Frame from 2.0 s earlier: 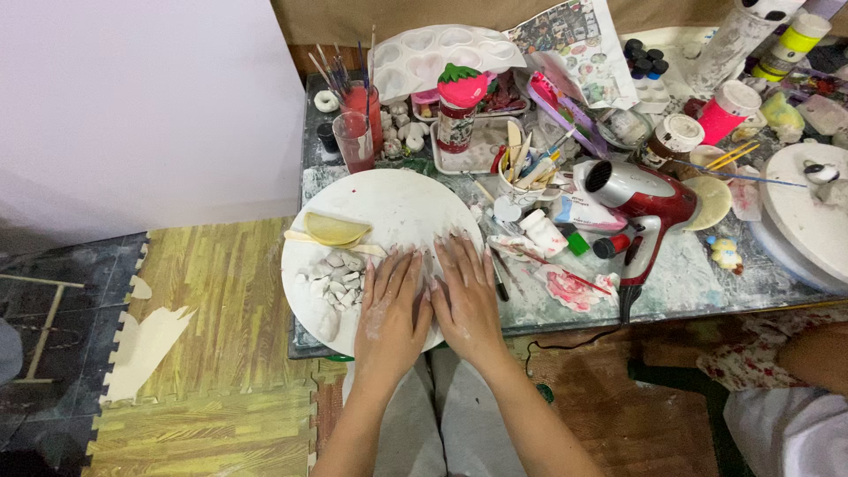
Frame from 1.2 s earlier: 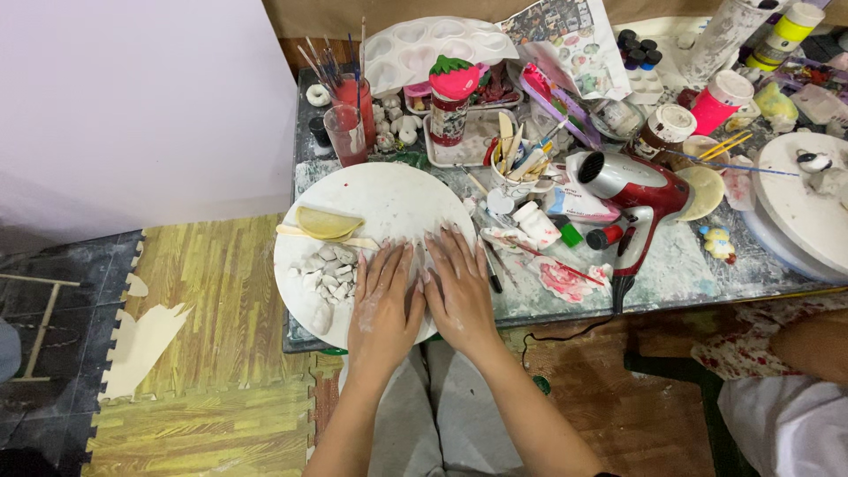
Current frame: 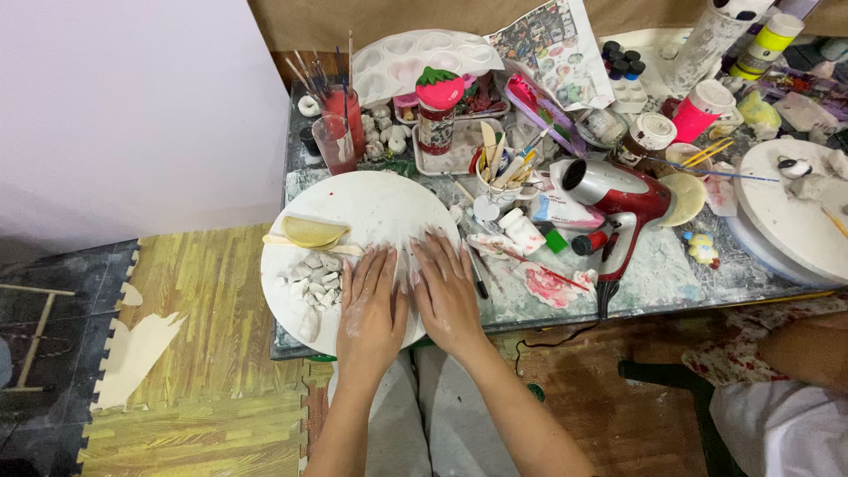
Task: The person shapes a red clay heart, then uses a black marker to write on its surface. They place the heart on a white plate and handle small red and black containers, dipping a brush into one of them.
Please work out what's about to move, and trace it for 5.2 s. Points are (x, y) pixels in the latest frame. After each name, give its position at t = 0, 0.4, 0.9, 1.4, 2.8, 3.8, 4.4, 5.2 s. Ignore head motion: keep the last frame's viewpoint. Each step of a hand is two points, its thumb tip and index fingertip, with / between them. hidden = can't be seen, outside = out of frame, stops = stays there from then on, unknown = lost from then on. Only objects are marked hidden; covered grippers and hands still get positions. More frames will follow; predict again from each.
red clay heart: hidden hidden (472, 158) (472, 158) (472, 158) (478, 176) (474, 126) (422, 276)
left hand: (401, 290)/(389, 252) (402, 292)/(390, 251) (333, 314)/(325, 285) (325, 320)/(312, 291) (456, 196)/(443, 156) (492, 166)/(488, 151) (479, 106)/(469, 95) (368, 213)/(417, 223)
right hand: (419, 280)/(415, 244) (423, 281)/(416, 246) (451, 283)/(471, 252) (468, 273)/(476, 245) (476, 184)/(552, 145) (499, 198)/(537, 130) (510, 188)/(568, 123) (438, 321)/(462, 261)

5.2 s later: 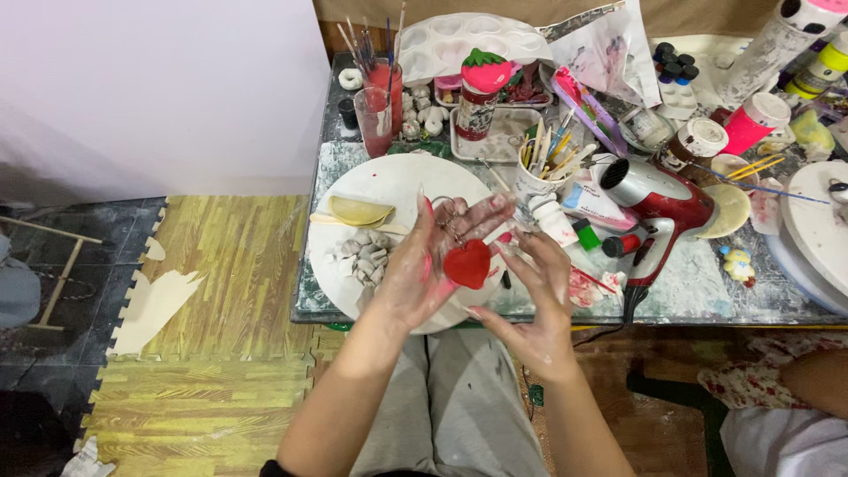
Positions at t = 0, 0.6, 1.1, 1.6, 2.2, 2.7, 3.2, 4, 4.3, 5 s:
red clay heart: (468, 264) (467, 274) (481, 262) (475, 266) (438, 267) (421, 267) (418, 269) (435, 271) stops
paint-stained paper sheet: (604, 54) (604, 54) (604, 54) (604, 54) (604, 54) (604, 54) (604, 54) (607, 43) (627, 8) (582, 47)
left hand: (418, 195)/(467, 209) (412, 226)/(448, 231) (419, 243)/(456, 226) (420, 265)/(448, 247) (406, 244)/(441, 230) (394, 249)/(424, 233) (390, 250)/(420, 232) (408, 256)/(435, 243) stops
right hand: (471, 310)/(504, 253) (464, 301)/(481, 258) (503, 264)/(497, 255) (504, 264)/(486, 263) (527, 270)/(522, 273) (504, 286)/(515, 264) (543, 277)/(549, 262) (617, 93)/(646, 67) (672, 45)/(687, 24) (634, 39)/(636, 27)

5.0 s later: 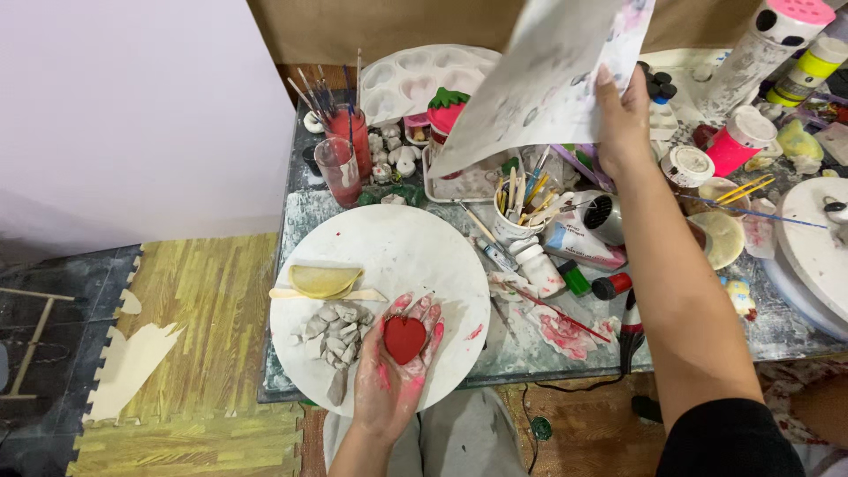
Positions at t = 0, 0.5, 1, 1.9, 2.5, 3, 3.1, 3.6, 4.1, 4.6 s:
paint-stained paper sheet: (550, 77) (564, 111) (566, 127) (572, 106) (555, 123) stops
black and silver marker: (501, 314) (501, 314) (501, 314) (501, 314) (501, 314) (501, 314) (501, 314) (501, 314) (500, 303) (499, 292)
right hand: (603, 68)/(605, 55) (638, 116)/(650, 112) (630, 151)/(665, 100) (596, 125)/(597, 103) (567, 166)/(567, 127) (551, 184)/(542, 137) (552, 182)/(548, 134) (630, 176)/(654, 163) (486, 341)/(498, 302) (503, 325)/(504, 298)

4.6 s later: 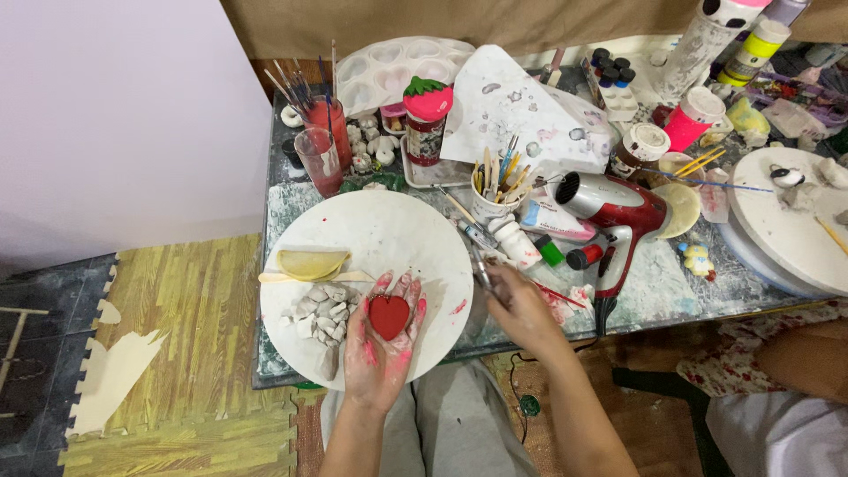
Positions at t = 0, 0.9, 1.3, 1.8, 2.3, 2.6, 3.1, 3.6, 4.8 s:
red clay heart: (388, 315) (389, 319) (392, 314) (393, 291) (381, 267) (387, 273) (384, 279) stops
black and silver marker: (482, 272) (501, 315) (533, 337) (496, 307) (437, 273) (439, 289) (432, 293) (448, 285) (430, 303)
left hand: (361, 301)/(390, 276) (364, 304)/(390, 281) (366, 299)/(392, 277) (367, 276)/(391, 258) (350, 254)/(383, 229) (362, 262)/(389, 239) (358, 265)/(382, 251) (351, 265)/(372, 251) (354, 268)/(379, 249)
right hand: (487, 298)/(486, 274) (503, 291)/(502, 262) (532, 312)/(515, 296) (481, 292)/(475, 285) (414, 266)/(421, 262) (413, 278)/(422, 278) (406, 282)/(417, 283) (421, 276)/(433, 277) (404, 290)/(419, 286)

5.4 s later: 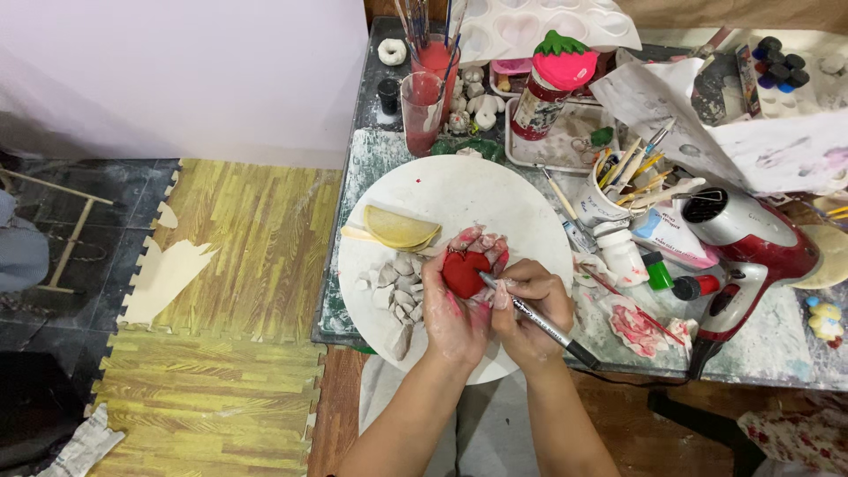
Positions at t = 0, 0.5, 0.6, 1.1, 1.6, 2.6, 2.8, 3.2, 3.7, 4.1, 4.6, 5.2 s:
black and silver marker: (538, 321) (535, 322) (538, 321) (535, 323) (531, 325) (534, 324) (537, 323) (529, 327) (524, 299) (540, 303) (563, 320) (517, 317)
left hand: (441, 249)/(474, 233) (439, 252)/(473, 235) (441, 250)/(475, 233) (438, 253)/(473, 234) (438, 254)/(473, 235) (436, 252)/(472, 233) (437, 252)/(473, 232) (438, 254)/(473, 234) (424, 245)/(450, 209) (444, 248)/(476, 217) (433, 242)/(473, 212) (427, 244)/(457, 220)
right hand: (498, 290)/(516, 291) (496, 291)/(513, 292) (497, 291)/(514, 290) (495, 289)/(512, 291) (494, 290)/(509, 291) (493, 292)/(511, 291) (495, 288)/(513, 290) (496, 293)/(511, 296) (460, 300)/(513, 286) (475, 296)/(526, 288) (578, 314)/(578, 281) (492, 299)/(503, 296)

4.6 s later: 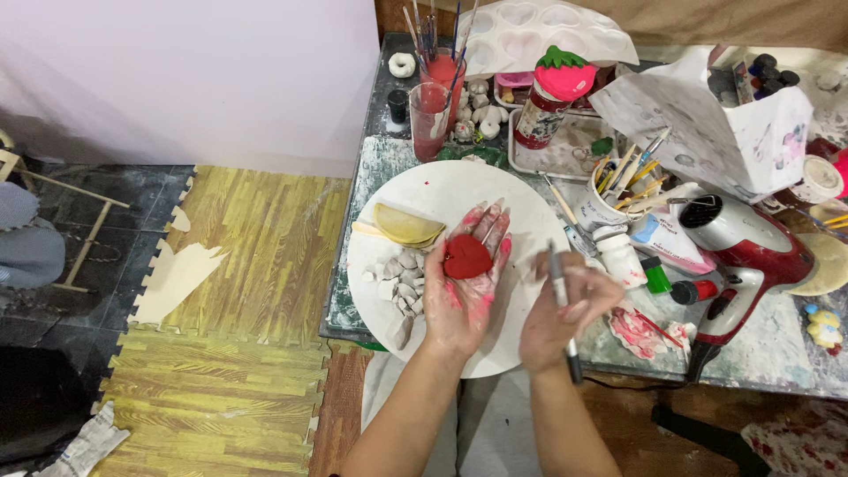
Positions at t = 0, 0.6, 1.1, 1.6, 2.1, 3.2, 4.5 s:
black and silver marker: (563, 311) (519, 311) (514, 320) (510, 320) (510, 321) (507, 320) (592, 285)
left hand: (439, 238)/(478, 210) (434, 240)/(462, 218) (434, 242)/(465, 221) (431, 243)/(462, 220) (432, 243)/(461, 222) (432, 245)/(460, 220) (462, 238)/(514, 224)
right hand: (577, 305)/(577, 275) (495, 294)/(506, 290) (486, 299)/(501, 297) (481, 298)/(498, 298) (481, 298)/(498, 297) (479, 296)/(497, 296) (563, 268)/(574, 262)

